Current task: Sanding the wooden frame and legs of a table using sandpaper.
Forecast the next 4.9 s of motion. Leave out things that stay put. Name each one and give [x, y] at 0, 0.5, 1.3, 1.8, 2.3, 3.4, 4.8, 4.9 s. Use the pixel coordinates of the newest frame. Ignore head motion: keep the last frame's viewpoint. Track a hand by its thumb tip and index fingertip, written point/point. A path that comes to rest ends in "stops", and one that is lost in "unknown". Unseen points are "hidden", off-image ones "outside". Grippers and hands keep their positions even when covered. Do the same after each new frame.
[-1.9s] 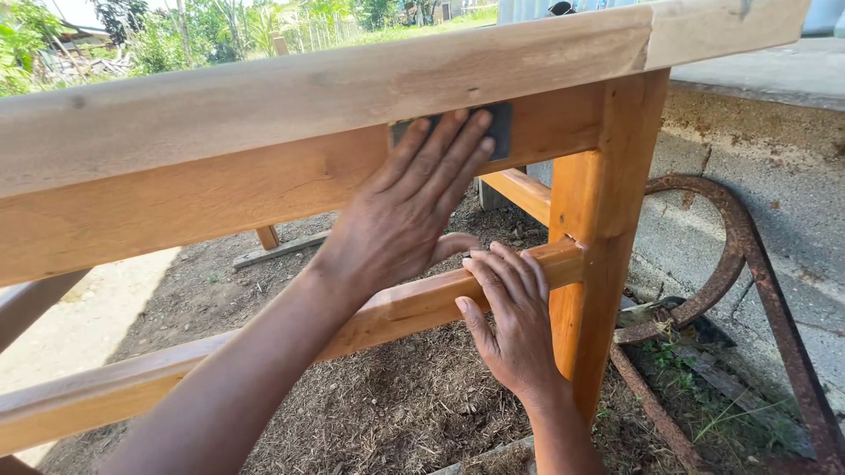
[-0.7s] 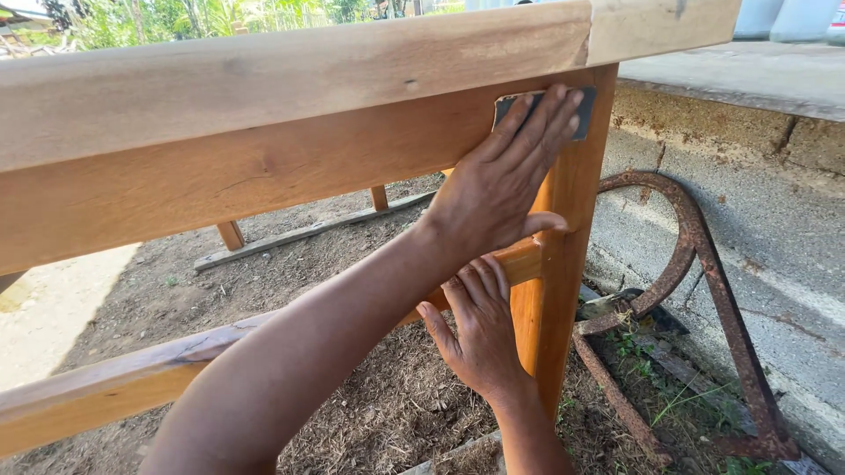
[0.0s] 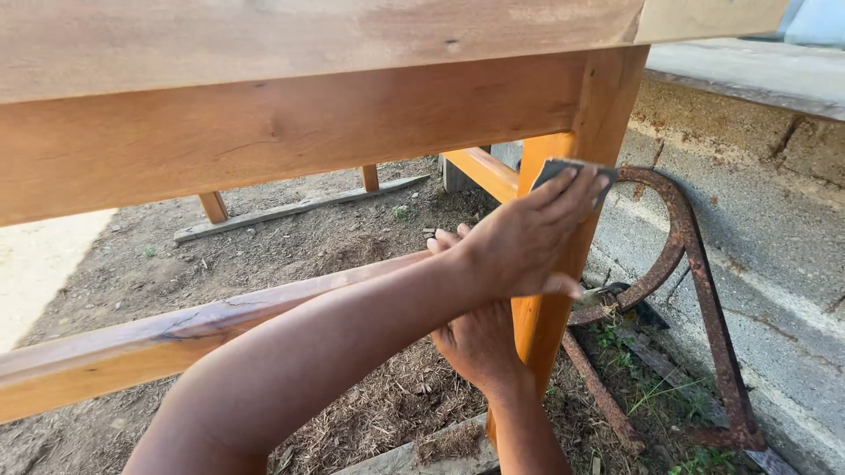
dark gray sandpaper piece: [576, 181] [600, 91] [603, 151] [561, 271] [552, 307] [579, 155] [583, 209] [564, 257]
left hand: [584, 290]/[603, 181] [615, 227]/[630, 109] [580, 266]/[622, 164] [530, 351]/[581, 277] [516, 383]/[570, 316] [580, 276]/[604, 178] [565, 304]/[604, 216] [551, 344]/[588, 263]
right hand: [417, 302]/[441, 247] [411, 309]/[436, 261] [369, 383]/[398, 288] [504, 431]/[467, 374] [622, 287]/[602, 293] [557, 317]/[547, 347] [637, 267]/[621, 267] [650, 254]/[632, 247]

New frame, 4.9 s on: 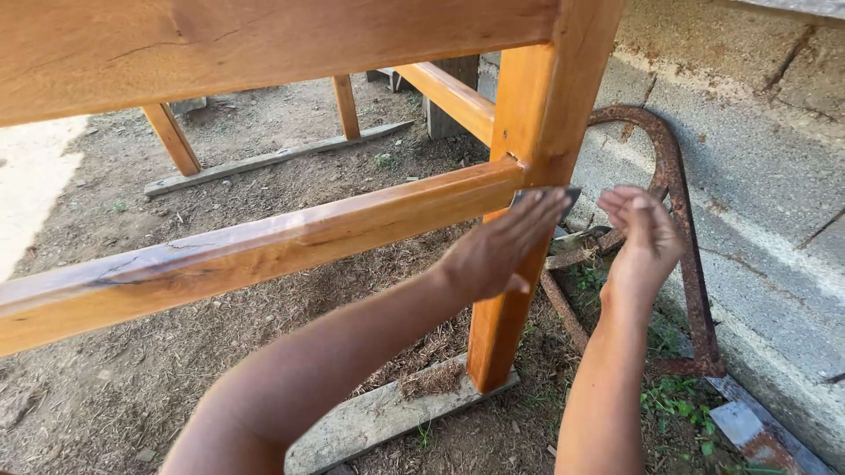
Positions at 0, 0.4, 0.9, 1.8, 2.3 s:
dark gray sandpaper piece: [545, 202] [533, 214] [530, 226] [540, 48] [500, 210]
left hand: [528, 290]/[569, 207] [522, 282]/[543, 230] [302, 299]/[271, 235] [124, 314]/[66, 262] [106, 310]/[48, 260]
right hand: [633, 198]/[615, 191] [546, 204]/[562, 196] [544, 206]/[570, 186] [503, 114]/[582, 33] [460, 241]/[532, 196]

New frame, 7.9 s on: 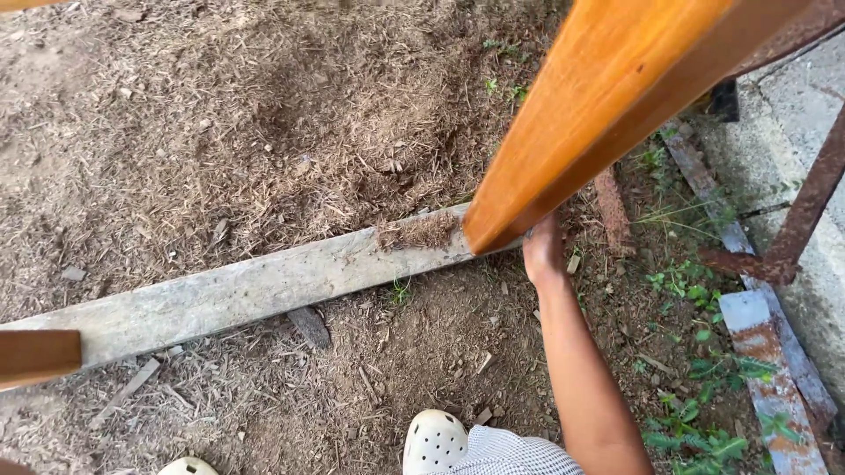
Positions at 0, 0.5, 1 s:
dark gray sandpaper piece: hidden [739, 79] [658, 187]
right hand: [551, 200]/[543, 182] outside [740, 145]/[707, 109]

